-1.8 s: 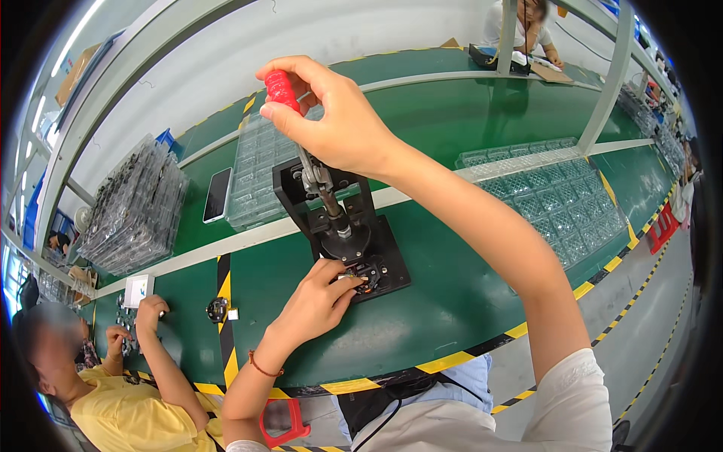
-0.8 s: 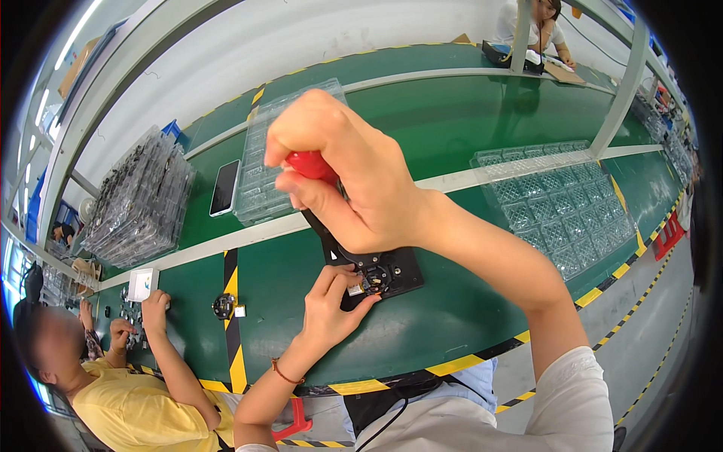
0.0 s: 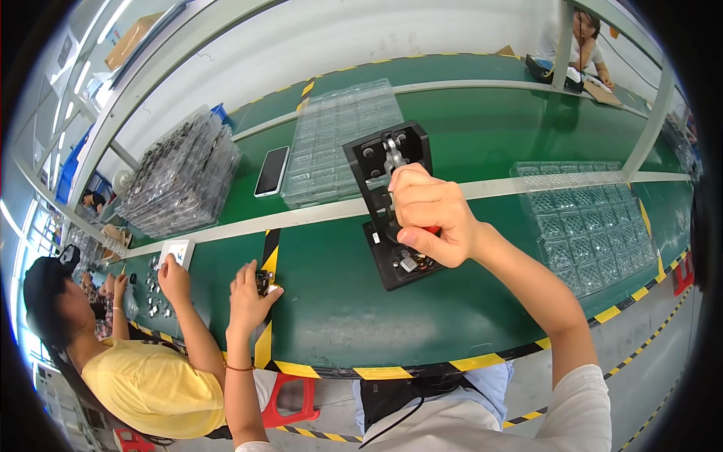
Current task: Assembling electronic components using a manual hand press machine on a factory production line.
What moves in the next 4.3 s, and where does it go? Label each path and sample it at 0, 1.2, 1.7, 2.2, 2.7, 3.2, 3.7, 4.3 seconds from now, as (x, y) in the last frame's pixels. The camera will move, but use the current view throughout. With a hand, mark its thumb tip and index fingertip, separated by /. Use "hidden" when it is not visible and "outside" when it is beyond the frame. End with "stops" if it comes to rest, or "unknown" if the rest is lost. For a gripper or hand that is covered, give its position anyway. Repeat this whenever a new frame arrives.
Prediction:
red-handled press lever: (425, 224) (412, 216) stops
round black electronic module with battery: (263, 282) (427, 278) (423, 272) (424, 276) (418, 261) (410, 265) stops
left hand: (274, 290)/(252, 261) (419, 286)/(416, 275) (415, 284)/(418, 285) (414, 284)/(417, 278) (413, 277)/(412, 257) (409, 275)/(411, 263) (413, 279)/(414, 264) (411, 283)/(414, 271)
right hand: (398, 238)/(420, 235) (427, 300)/(431, 286) (425, 294)/(424, 272) (428, 294)/(427, 282) (430, 279)/(433, 273) (423, 286)/(426, 278) (424, 284)/(429, 277) (422, 288)/(432, 274)

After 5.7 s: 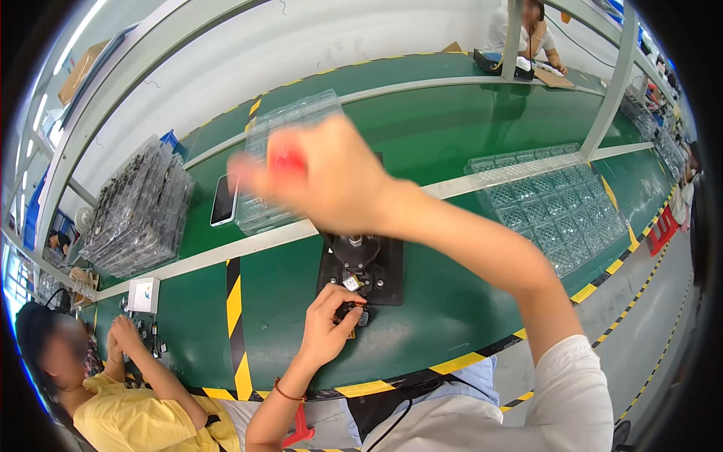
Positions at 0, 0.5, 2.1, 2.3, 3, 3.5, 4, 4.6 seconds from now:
red-handled press lever: (287, 162) (315, 131) (315, 131) (315, 131) (313, 134) (344, 248) (361, 279) (357, 265)
round black electronic module with battery: (359, 281) (359, 281) (489, 163) (484, 170) stops
round black electronic module with battery: (352, 313) (333, 308) (361, 291) (363, 293) (372, 289) (357, 298) (362, 298) (385, 291)
left hand: (356, 312)/(360, 305) (330, 299)/(335, 292) (365, 312)/(351, 281) (367, 314)/(352, 285) (375, 308)/(360, 289) (373, 308)/(355, 292) (366, 302)/(352, 288) (194, 336)/(199, 323)
right hand: (247, 186)/(294, 188) (363, 109)/(377, 113) (488, 174)/(486, 149) (489, 178)/(481, 150) (300, 113)/(304, 116) (330, 278)/(332, 270) (376, 298)/(369, 304) unknown

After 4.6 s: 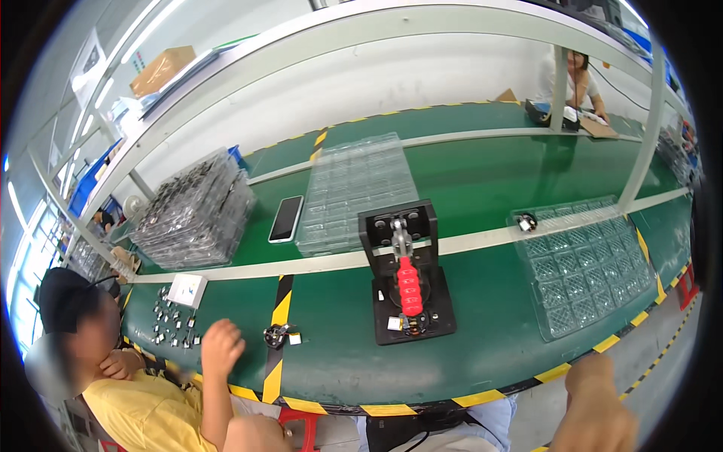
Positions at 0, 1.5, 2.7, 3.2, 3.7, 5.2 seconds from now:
round black electronic module with battery: (277, 336) (415, 340) (415, 333) (415, 333) (414, 335) (377, 335)
left hand: (234, 333)/(243, 323) (423, 323)/(418, 304) (419, 325)/(420, 308) (418, 323)/(418, 309) (418, 324)/(417, 311) (377, 336)/(371, 315)

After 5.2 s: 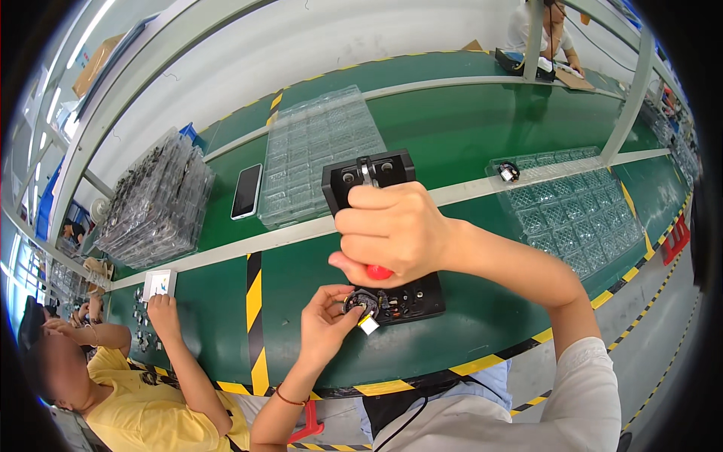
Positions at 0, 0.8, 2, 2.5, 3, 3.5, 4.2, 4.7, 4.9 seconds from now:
red-handled press lever: (380, 262) (351, 136) (351, 136) (351, 136) (351, 136) (351, 136) (351, 136) (365, 169) (401, 277)
round black electronic module with battery: (392, 303) (392, 303) (530, 191) (518, 187) stops
round black electronic module with battery: (361, 305) (386, 311) (382, 300) (338, 293) (392, 303) (406, 291) (403, 294) (401, 296) hidden
left hand: (361, 311)/(351, 288) (380, 314)/(376, 293) (384, 303)/(384, 281) (337, 303)/(332, 278) (391, 305)/(376, 291) (410, 310)/(395, 290) (407, 313)/(407, 294) (405, 315)/(404, 295) (404, 313)/(399, 294)
right hand: (342, 250)/(371, 247) (438, 286)/(439, 280) (528, 203)/(523, 175) (523, 200)/(514, 169) (456, 279)/(439, 265) (439, 275)/(425, 266) (332, 80)/(346, 90) (358, 218)/(329, 202) (392, 292)/(402, 300)

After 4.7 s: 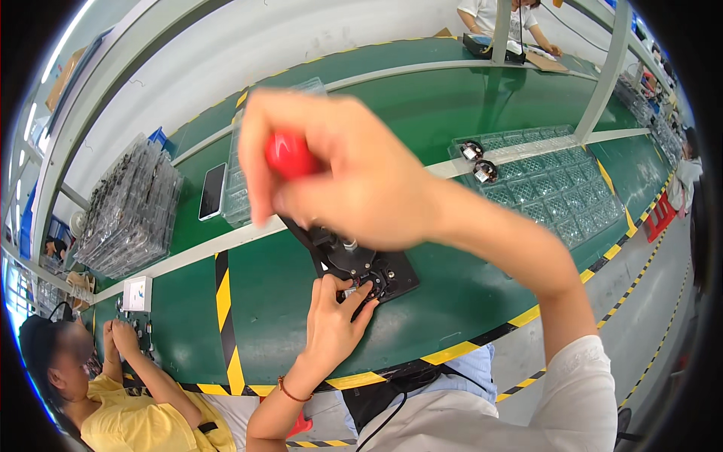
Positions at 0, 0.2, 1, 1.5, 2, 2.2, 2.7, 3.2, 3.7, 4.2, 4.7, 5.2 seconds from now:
red-handled press lever: (290, 155) (350, 266) (345, 271) (346, 266) (324, 208) stops
round black electronic module with battery: (367, 286) hidden hidden hidden (351, 256) stops
left hand: (372, 305)/(369, 285) (370, 304)/(363, 284) outside outside outside outside (243, 202)/(267, 196) (270, 208)/(292, 211) outside outside (463, 317)/(459, 273) (483, 318)/(461, 288)
right hand: (290, 205)/(255, 191) (343, 282)/(353, 290) (338, 294)/(315, 293) (340, 300)/(314, 293) (402, 352)/(404, 346) (369, 324)/(394, 322) (354, 285)/(376, 289) (354, 295)/(376, 293) (353, 296)/(376, 295) unknown

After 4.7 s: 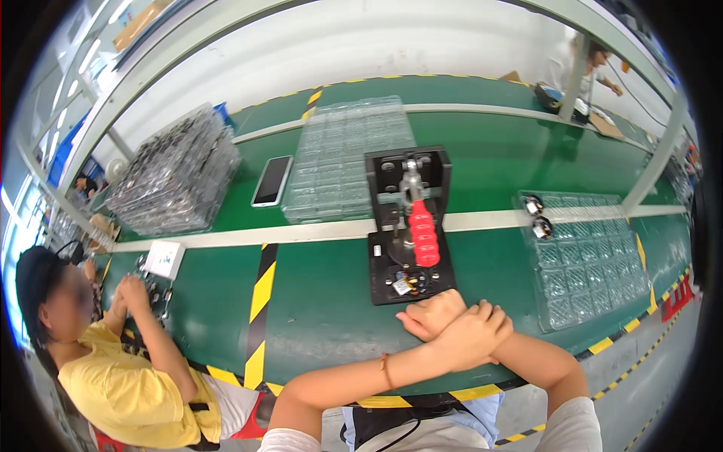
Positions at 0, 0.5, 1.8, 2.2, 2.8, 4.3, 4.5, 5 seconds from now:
round black electronic module with battery: hidden hidden hidden (259, 293) (260, 290) (428, 315) (427, 300) (418, 299)
left hand: (492, 361)/(500, 319) (511, 366)/(499, 333) (498, 355)/(488, 335) (476, 359)/(486, 334) (278, 293)/(245, 274) (417, 329)/(436, 300) (417, 324)/(425, 288) (412, 314)/(412, 283)
right hand: (402, 321)/(424, 322) (405, 320)/(425, 322) (389, 320)/(410, 317) (392, 309)/(408, 310) (419, 349)/(437, 343) (436, 336)/(429, 333) (443, 330)/(436, 322) (427, 337)/(439, 322)

